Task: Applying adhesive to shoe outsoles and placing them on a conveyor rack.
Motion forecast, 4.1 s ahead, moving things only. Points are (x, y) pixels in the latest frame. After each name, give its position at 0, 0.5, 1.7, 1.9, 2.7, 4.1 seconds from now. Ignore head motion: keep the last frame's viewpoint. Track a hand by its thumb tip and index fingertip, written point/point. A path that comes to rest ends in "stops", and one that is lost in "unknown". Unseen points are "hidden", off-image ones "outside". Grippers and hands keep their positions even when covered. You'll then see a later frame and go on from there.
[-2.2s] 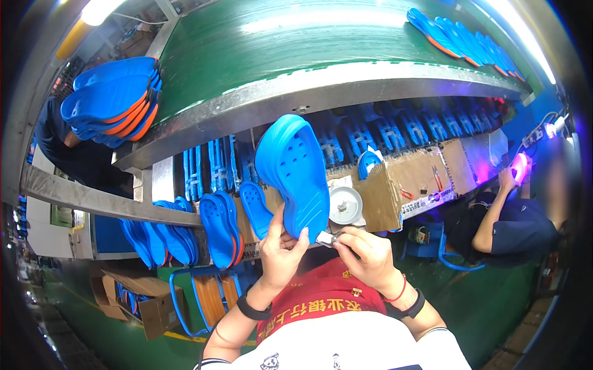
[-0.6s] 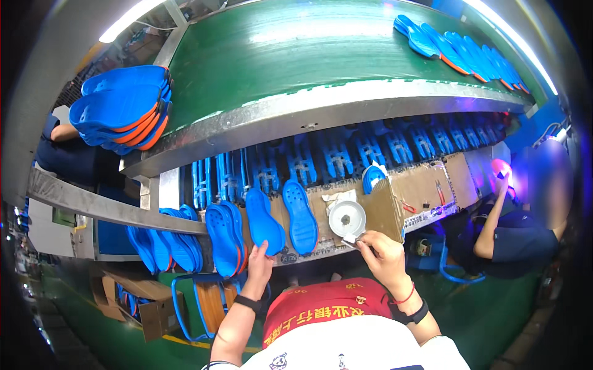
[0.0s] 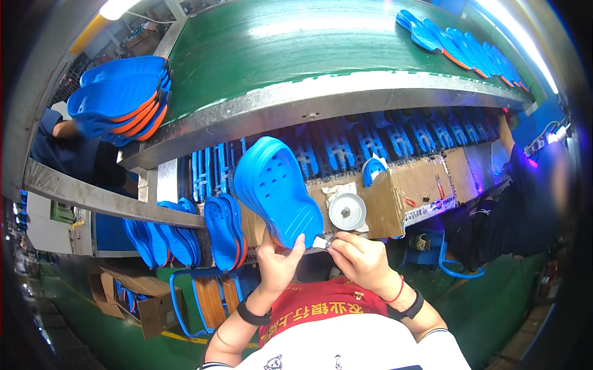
small adhesive brush: (322, 243) (332, 235) (345, 211) (343, 213) (339, 229) (347, 233)
blue shoe sole: (280, 192) (288, 186) (408, 35) stops
blue shoe sole: (299, 209) (299, 209) (299, 209) (297, 209) (301, 174) (382, 17)
left hand: (302, 235)/(290, 225) (309, 231)/(296, 219) (298, 238)/(283, 228) (294, 236)/(289, 230) (306, 225)/(296, 206) (402, 93)/(365, 69)
right hand: (335, 249)/(337, 242) (343, 244)/(345, 236) (347, 218)/(350, 216) (345, 219)/(347, 218) (351, 235)/(354, 230) (360, 231)/(362, 228)

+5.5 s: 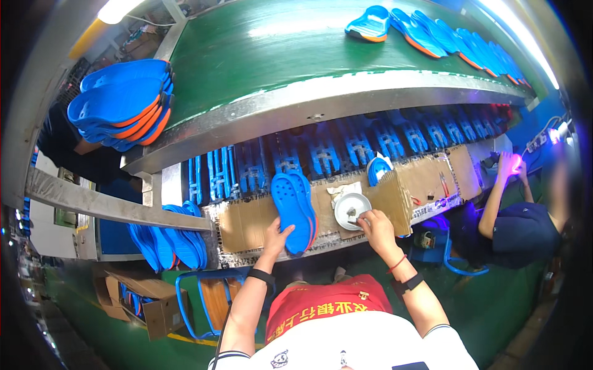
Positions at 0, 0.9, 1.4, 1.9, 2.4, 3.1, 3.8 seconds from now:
small adhesive brush: (354, 217) (353, 214) (339, 237) (344, 228) (397, 211) (348, 213) (354, 216)
blue shoe sole: (292, 213) (296, 194) (307, 178) (311, 174) (341, 40) (327, 24) (327, 24)
blue shoe sole: (307, 205) hidden hidden hidden (305, 210) (305, 210) (294, 192)
left hand: (292, 227)/(286, 216) (308, 238)/(297, 214) (319, 228)/(303, 201) (322, 223)/(306, 195) (347, 43)/(334, 48) (295, 231)/(289, 225) (302, 237)/(288, 212)
right hand: (360, 222)/(362, 220) (362, 219)/(364, 216) (350, 242)/(353, 236) (356, 234)/(359, 227) (411, 218)/(412, 214) (349, 219)/(352, 218) (361, 217)/(363, 216)

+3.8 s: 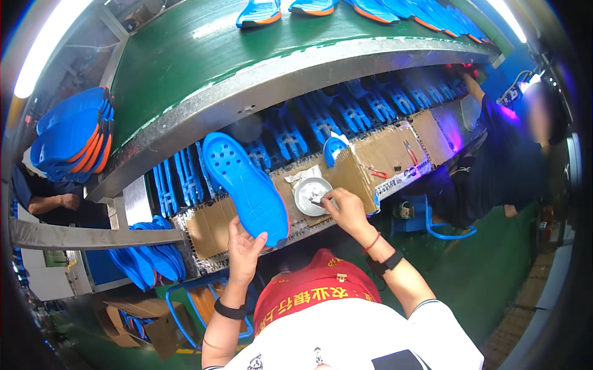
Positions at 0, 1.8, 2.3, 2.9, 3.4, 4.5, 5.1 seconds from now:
small adhesive brush: (318, 202) (338, 201) (311, 211) (309, 218) (303, 221) (311, 203) (310, 210)
blue shoe sole: (248, 190) hidden hidden hidden hidden (216, 21) (216, 21)
blue shoe sole: (67, 141) hidden hidden (92, 130) (136, 245) (199, 231) (207, 204)
stack of blue shoe soles: (80, 159) (80, 159) (91, 156) (91, 148) (130, 239) (193, 242) (193, 242)
left hand: (265, 233)/(247, 211) (217, 102)/(208, 91) (92, 139)/(101, 148) (95, 135)/(93, 156) (178, 285)/(157, 260) (199, 257)/(195, 257) (241, 251)/(213, 233)
right hand: (325, 201)/(328, 200) (352, 205)/(357, 202) (326, 209)/(329, 206) (320, 210)/(321, 203) (312, 213)/(314, 211) (313, 208)/(316, 204) (320, 212)/(322, 209)

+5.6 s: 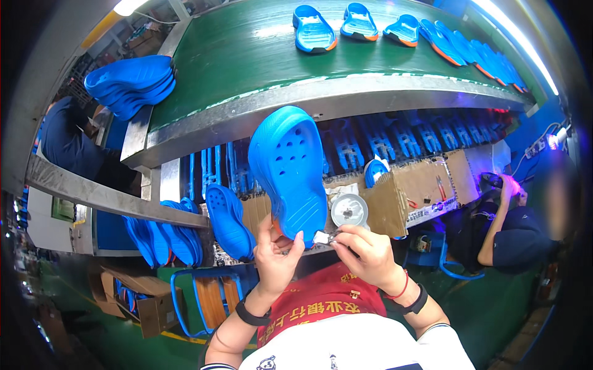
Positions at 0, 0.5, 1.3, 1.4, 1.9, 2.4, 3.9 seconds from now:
small adhesive brush: (323, 238) (333, 225) (368, 216) (362, 217) (360, 221) (345, 219) (344, 220)
blue shoe sole: (290, 174) (300, 169) (288, 63) stops
stack of blue shoe soles: (132, 84) (132, 84) hidden hidden hidden (185, 202) hidden
blue shoe sole: (129, 71) (129, 71) hidden hidden hidden (163, 217) (274, 186)
left hand: (300, 235)/(273, 209) (307, 232)/(280, 205) (184, 91)/(165, 117) (168, 82)/(155, 109) (142, 61)/(138, 76) (214, 261)/(200, 236) (292, 235)/(274, 209)
right hand: (336, 245)/(339, 239) (344, 233)/(347, 226) (380, 221)/(385, 218) (375, 221)/(380, 218) (373, 226)/(378, 223) (358, 222)/(361, 217) (355, 224)/(358, 221)

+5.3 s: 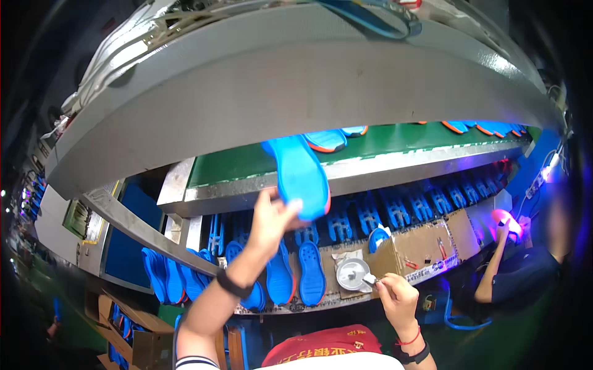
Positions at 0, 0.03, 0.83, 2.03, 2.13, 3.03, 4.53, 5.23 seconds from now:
small adhesive brush: (370, 280) (369, 281) (343, 292) (311, 293) (314, 289) (347, 275) (315, 289) (319, 291)
blue shoe sole: (299, 176) (296, 165) (262, 129) stops
blue shoe sole: hidden hidden (241, 276) (280, 247) (281, 245) (255, 149) stops
blue shoe sole: hidden hidden hidden hidden hidden (272, 268) (291, 241) (268, 190)
left hand: (300, 203)/(289, 190) (291, 183)/(284, 174) (237, 298)/(230, 293) (293, 293)/(277, 272) (294, 291)/(278, 271) (270, 285)/(259, 275) (300, 284)/(288, 263) (263, 213)/(254, 198)
right hand: (380, 286)/(384, 283) (379, 286)/(383, 283) (354, 293)/(357, 289) (322, 298)/(324, 291) (326, 296)/(327, 289) (349, 279)/(353, 278) (325, 296)/(327, 290) (330, 293)/(332, 290)

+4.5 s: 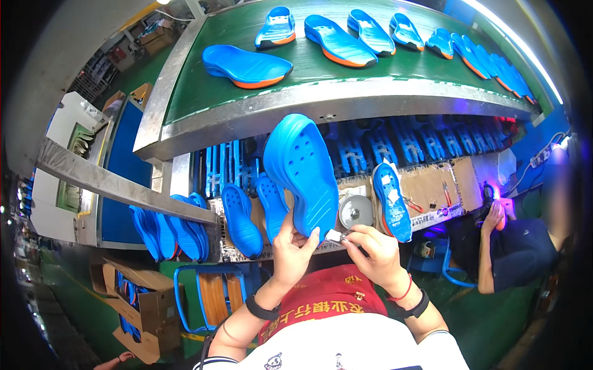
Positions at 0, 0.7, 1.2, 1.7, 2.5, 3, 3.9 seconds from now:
small adhesive brush: (335, 237) (336, 237) (349, 226) (358, 216) (350, 217) (360, 213) (336, 229)
blue shoe sole: (302, 176) (273, 113) (257, 68) (243, 31) stops
blue shoe sole: hidden hidden hidden (240, 220) (274, 190) (297, 186) (300, 177)
left hand: (317, 230)/(301, 204) (272, 140)/(257, 123) (262, 166)/(245, 146) (230, 235)/(225, 235) (284, 234)/(264, 205) (304, 230)/(284, 201) (308, 224)/(283, 197)
right hand: (347, 245)/(350, 238) (348, 239)/(350, 236) (357, 224)/(358, 222) (370, 215)/(372, 213) (354, 221)/(357, 220) (371, 213)/(372, 213) (350, 229)/(352, 225)

